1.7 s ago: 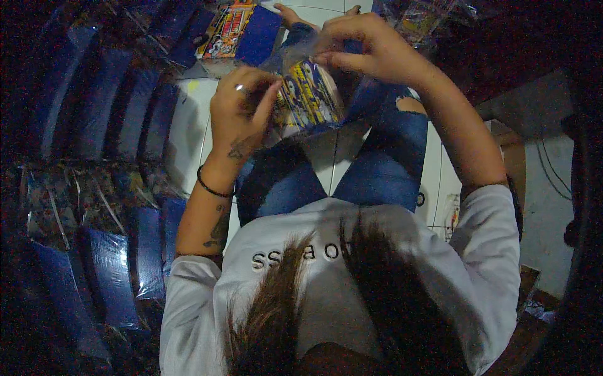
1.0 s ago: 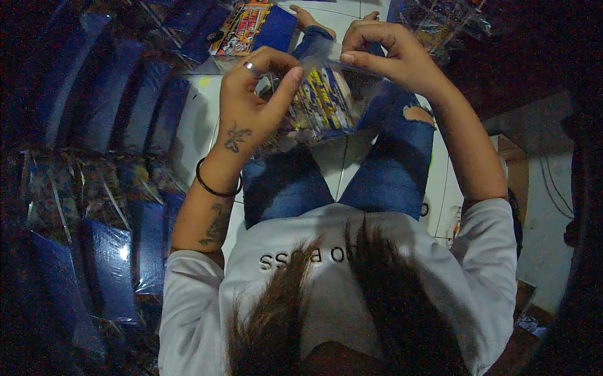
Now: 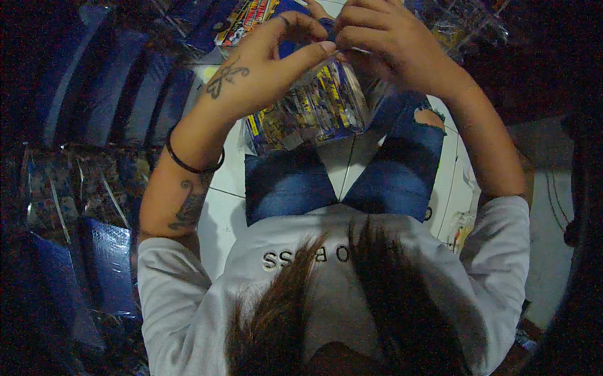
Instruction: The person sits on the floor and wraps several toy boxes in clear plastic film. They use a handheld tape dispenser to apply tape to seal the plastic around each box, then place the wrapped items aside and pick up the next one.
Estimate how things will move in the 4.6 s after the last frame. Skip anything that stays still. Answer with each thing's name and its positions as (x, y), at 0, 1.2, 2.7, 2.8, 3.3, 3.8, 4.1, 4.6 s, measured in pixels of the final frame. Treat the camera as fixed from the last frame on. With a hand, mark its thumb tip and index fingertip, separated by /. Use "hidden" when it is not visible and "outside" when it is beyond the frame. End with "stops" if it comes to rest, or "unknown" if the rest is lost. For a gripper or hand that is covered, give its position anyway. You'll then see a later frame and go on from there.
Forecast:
blue and yellow Sonic toy truck in clear plastic: (311, 103) (315, 105) (326, 98) (324, 101) (328, 102) (333, 99) (331, 98) (338, 99)
left hand: (327, 45)/(322, 37) (329, 62)/(320, 54) (316, 72)/(313, 62) (313, 76)/(309, 65) (325, 69)/(320, 55) (319, 72)/(320, 61) (306, 81)/(310, 72) (329, 77)/(323, 64)
right hand: (340, 60)/(348, 47) (345, 66)/(344, 57) (377, 55)/(371, 41) (368, 62)/(361, 47) (347, 76)/(339, 64) (361, 65)/(353, 51) (367, 68)/(364, 54) (351, 79)/(351, 71)

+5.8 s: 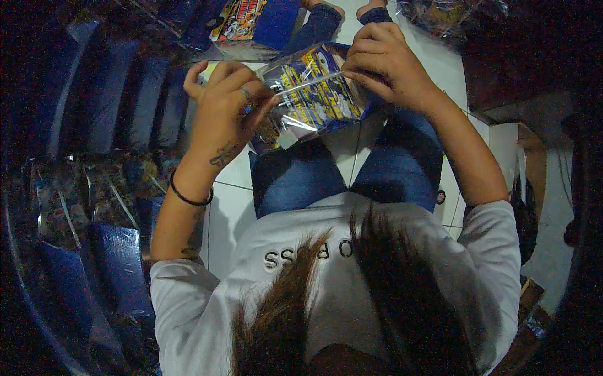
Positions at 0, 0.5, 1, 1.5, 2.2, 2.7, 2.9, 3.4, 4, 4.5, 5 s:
blue and yellow Sonic toy truck in clear plastic: (313, 94) (324, 94) (314, 102) (315, 100) (297, 90) (301, 84) (302, 81) (314, 84) (333, 92) (327, 93) (316, 106)
green and orange tape dispenser: hidden (436, 142) (436, 142) (436, 142) (436, 142) (436, 142) (436, 142) (436, 142) (466, 111) (250, 89) (310, 125)
left hand: (271, 97)/(265, 91) (310, 79)/(306, 71) (302, 74)/(291, 76) (291, 98)/(294, 85) (279, 106)/(272, 102) (267, 111)/(259, 101) (271, 109)/(267, 102) (304, 143)/(298, 96) (333, 151)/(328, 113) (328, 149)/(326, 112) (327, 146)/(327, 115)
right hand: (353, 75)/(349, 65) (353, 72)/(347, 60) (329, 83)/(323, 71) (329, 78)/(325, 65) (326, 88)/(320, 70) (306, 126)/(285, 105) (307, 124)/(286, 103) (358, 116)/(346, 96) (475, 109)/(469, 107) (271, 39)/(273, 24) (374, 106)/(350, 61)

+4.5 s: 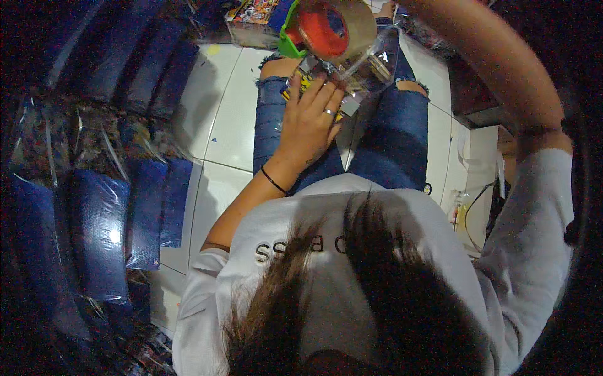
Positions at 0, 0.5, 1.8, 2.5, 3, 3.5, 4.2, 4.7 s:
blue and yellow Sonic toy truck in clear plastic: (344, 73) (333, 83) (330, 51) outside outside stops
purple Booyah toy truck in clear plastic: hidden hidden outside outside outside hidden (444, 100) (429, 144)
green and orange tape dispenser: (322, 28) (361, 71) hidden hidden hidden hidden hidden hidden
left hand: (336, 127)/(342, 88) (336, 123)/(343, 91) (319, 97)/(266, 43) outside (215, 7)/(179, 15) (304, 33)/(248, 4) (286, 41)/(309, 42) (290, 147)/(250, 47)
right hand: (310, 15)/(311, 5) (392, 81)/(376, 43) (383, 48)/(372, 16) outside outside unknown

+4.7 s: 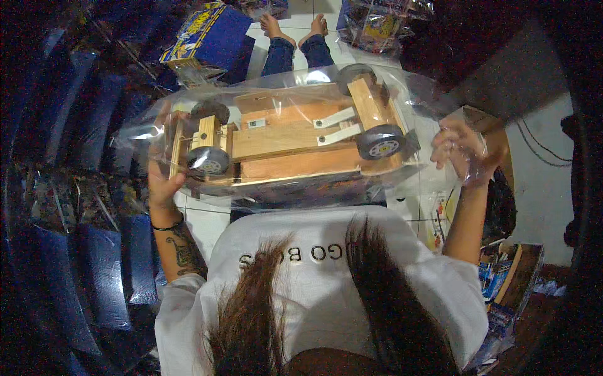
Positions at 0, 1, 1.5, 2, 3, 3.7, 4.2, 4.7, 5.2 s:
purple Booyah toy truck in clear plastic: (290, 141) (323, 62) (280, 83) (267, 87) (289, 84) (266, 85) (286, 80) (284, 88) (282, 86)
green and orange tape dispenser: hidden hidden hidden hidden (371, 122) (371, 122) (394, 127) (274, 22) (285, 37)
left hand: (179, 171)/(164, 108) (293, 70)/(259, 30) (206, 57)/(222, 68) (176, 82)/(190, 91) (332, 120)/(314, 70) (342, 104)/(311, 52) (314, 115)/(308, 86) (314, 113)/(309, 86) (320, 114)/(314, 96)
right hand: (507, 137)/(444, 122) (205, 27)/(246, 17) (342, 54)/(326, 36) (329, 84)/(333, 79) (310, 30)/(310, 25) (327, 78)/(308, 55) (382, 133)/(398, 124) outside (303, 17)/(315, 3)

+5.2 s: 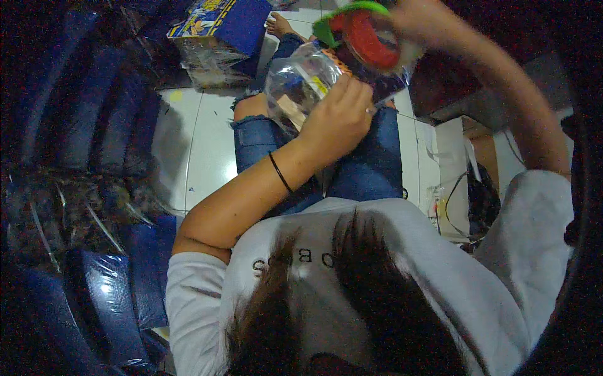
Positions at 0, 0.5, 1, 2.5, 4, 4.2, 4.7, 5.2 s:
purple Booyah toy truck in clear plastic: (322, 83) (342, 68) (335, 72) (334, 104) (328, 105) stops
green and orange tape dispenser: (361, 36) (409, 145) (407, 151) hidden (446, 107) (384, 46) (340, 50) (345, 55)
left hand: (363, 117)/(358, 98) (363, 98)/(368, 76) (333, 162)/(350, 151) (220, 101)/(215, 110) (322, 103)/(315, 101) (326, 98)/(319, 98) (329, 97)/(326, 97) (333, 96)/(322, 95)
right hand: (362, 17)/(370, 6) (416, 173)/(415, 133) (413, 149)/(414, 147) (382, 83)/(389, 55) (449, 110)/(446, 104) (397, 51)/(398, 35) (328, 43)/(331, 43) (332, 45)/(337, 43)

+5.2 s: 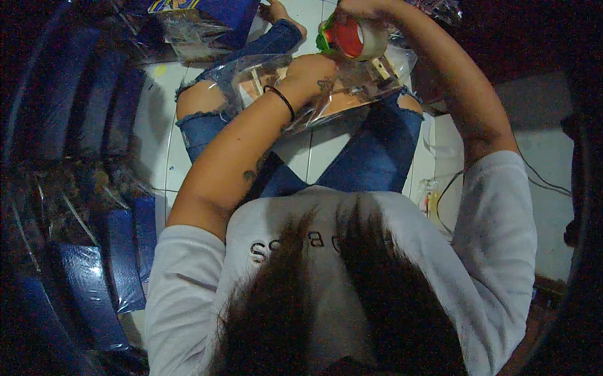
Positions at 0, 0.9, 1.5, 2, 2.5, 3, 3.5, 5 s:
purple Booyah toy truck in clear plastic: (320, 86) (317, 81) (316, 83) (358, 93) (367, 93) (366, 97) (368, 95) (363, 96)
green and orange tape dispenser: (351, 38) (445, 141) (418, 131) (418, 131) (418, 131) (418, 131) (401, 126) (410, 109)
left hand: (331, 80)/(320, 77) (328, 58)/(324, 45) (323, 35)/(314, 63) (339, 93)/(301, 69) (346, 191)/(389, 105) (338, 190)/(392, 118) (349, 185)/(384, 105) (345, 179)/(372, 103)
right hand: (337, 24)/(343, 22) (434, 152)/(444, 142) (333, 99)/(364, 79) (397, 47)/(377, 41) (370, 14)/outside (364, 138)/(358, 114) (405, 121)/(415, 120) (430, 131)/(419, 114)

